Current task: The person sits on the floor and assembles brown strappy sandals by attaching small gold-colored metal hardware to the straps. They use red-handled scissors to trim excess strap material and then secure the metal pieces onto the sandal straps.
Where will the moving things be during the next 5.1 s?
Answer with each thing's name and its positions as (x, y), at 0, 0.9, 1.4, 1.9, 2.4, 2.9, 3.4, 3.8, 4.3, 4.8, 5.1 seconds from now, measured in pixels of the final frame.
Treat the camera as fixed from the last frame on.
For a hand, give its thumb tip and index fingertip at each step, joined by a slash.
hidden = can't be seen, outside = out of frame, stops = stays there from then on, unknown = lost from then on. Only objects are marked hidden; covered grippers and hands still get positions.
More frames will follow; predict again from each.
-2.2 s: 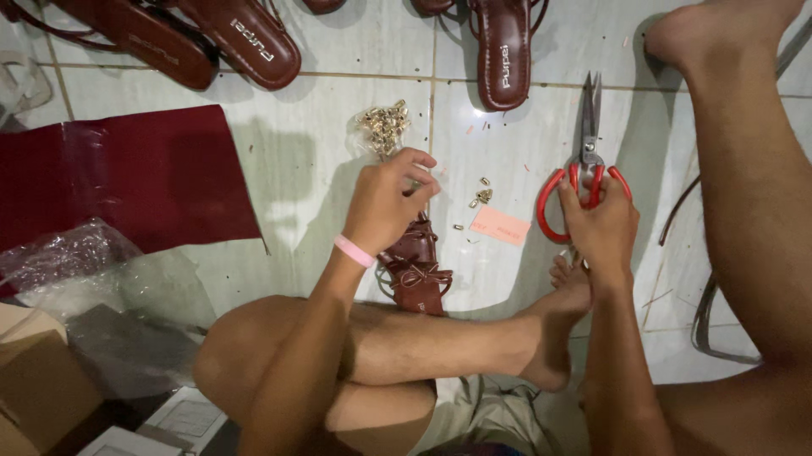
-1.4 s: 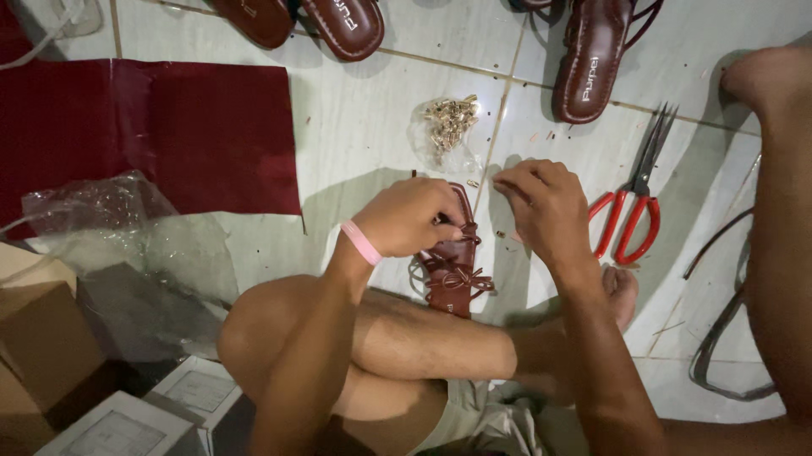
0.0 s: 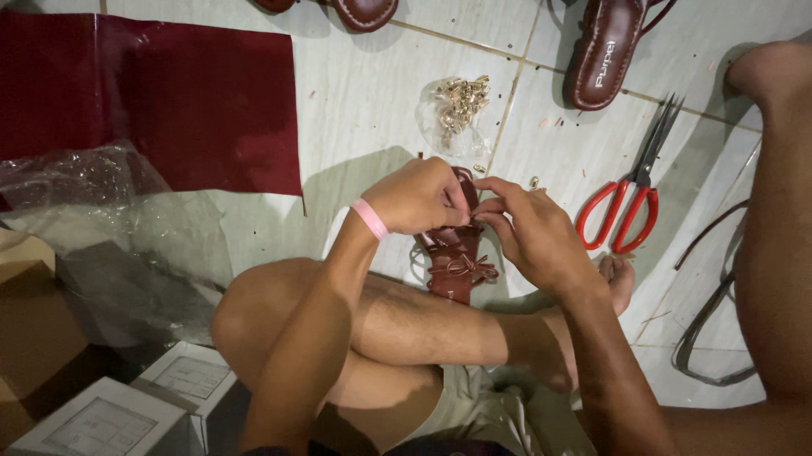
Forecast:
small gold cord end cap: (478, 168) (478, 168) (478, 168) (478, 168) (478, 168) (478, 168) (476, 163) (513, 189) (477, 208) stops
right hand: (486, 217)/(482, 179) (483, 214)/(503, 203) (484, 215)/(501, 195) (480, 222)/(485, 202) (474, 221)/(474, 214) (476, 217)/(479, 210) (489, 177)/(480, 157) (514, 196)/(510, 187) (487, 209)/(479, 204) stops

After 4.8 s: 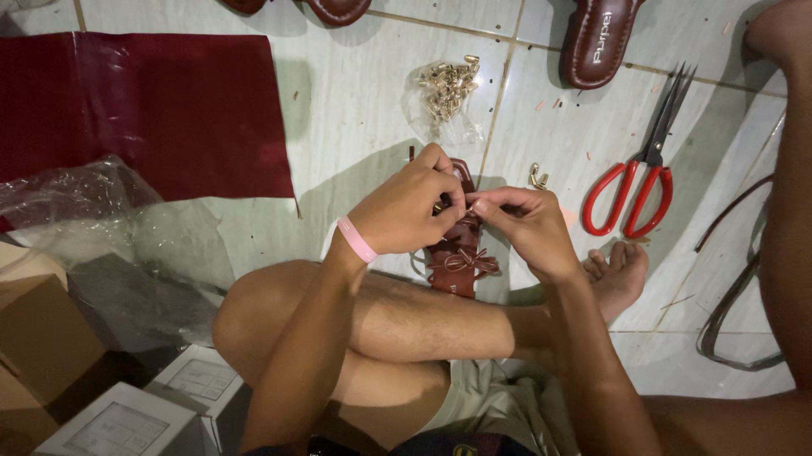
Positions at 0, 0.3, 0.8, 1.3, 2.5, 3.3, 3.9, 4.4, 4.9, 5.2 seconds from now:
small gold cord end cap: (471, 205) (469, 206) (471, 211) (471, 211) (470, 216) stops
right hand: (479, 206)/(471, 201) (477, 205)/(471, 196) (480, 217)/(480, 204) (479, 220)/(477, 210) (480, 224)/(477, 216) stops

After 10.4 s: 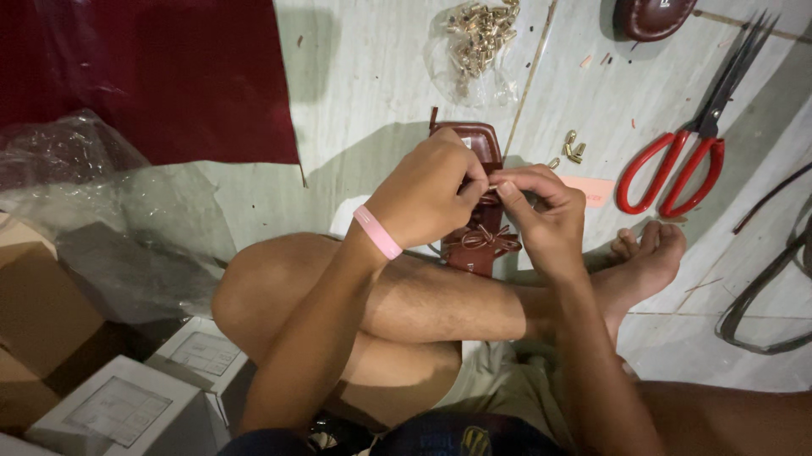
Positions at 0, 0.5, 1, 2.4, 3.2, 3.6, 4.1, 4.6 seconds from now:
left hand: (482, 188)/(476, 192) (479, 191)/(474, 191) (467, 209)/(463, 179) (478, 192)/(473, 189) (470, 194)/(472, 192) (475, 203)/(477, 180) (477, 196)/(477, 183) (479, 189)/(473, 192)

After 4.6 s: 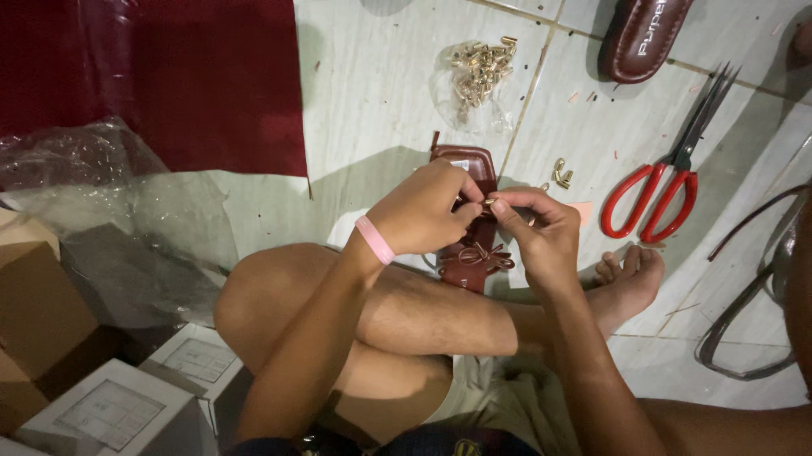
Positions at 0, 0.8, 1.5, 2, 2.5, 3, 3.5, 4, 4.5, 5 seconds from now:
left hand: (479, 207)/(473, 209) (477, 208)/(473, 205) (475, 207)/(471, 205) (476, 209)/(469, 210) (470, 204)/(461, 212) (470, 221)/(475, 189) (466, 221)/(465, 180) (467, 214)/(464, 191) stops
right hand: (497, 206)/(495, 197) (495, 208)/(497, 198) (493, 211)/(497, 200) (492, 213)/(493, 203) (489, 212)/(497, 203) (502, 205)/(498, 184) (511, 213)/(486, 196) (497, 201)/(483, 189) (502, 198)/(498, 179) (501, 195)/(499, 185)

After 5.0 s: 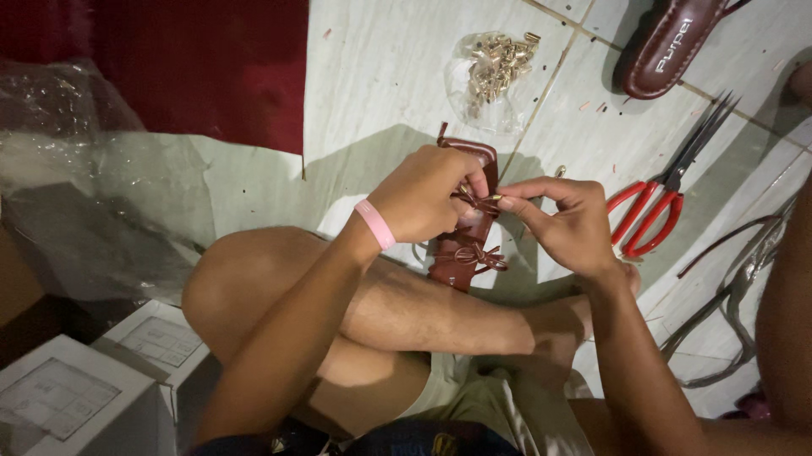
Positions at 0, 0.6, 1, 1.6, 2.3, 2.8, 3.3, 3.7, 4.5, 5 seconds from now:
brown strappy sandal with bows: (467, 227) (469, 226) (467, 225) (466, 227) (466, 226) (463, 222) (465, 224) (476, 234) (487, 276) (489, 226)
small gold cord end cap: (496, 198) (495, 195) (495, 191) (492, 184) (496, 183) (493, 181) (493, 186) (496, 191) hidden hidden
left hand: (468, 212)/(476, 194) (470, 206)/(480, 189) (473, 208)/(480, 186) (475, 198)/(482, 183) (474, 202)/(483, 184) (476, 198)/(483, 183) (476, 203)/(482, 183) (463, 221)/(479, 180) (469, 241)/(477, 201) (453, 189)/(444, 164)
right hand: (505, 202)/(503, 191) (502, 203)/(502, 189) (508, 198)/(501, 187) (501, 187)/(500, 176) (512, 182)/(496, 173) (503, 183)/(496, 176) (501, 187)/(492, 181) (535, 188)/(512, 178) outside/(797, 431) outside

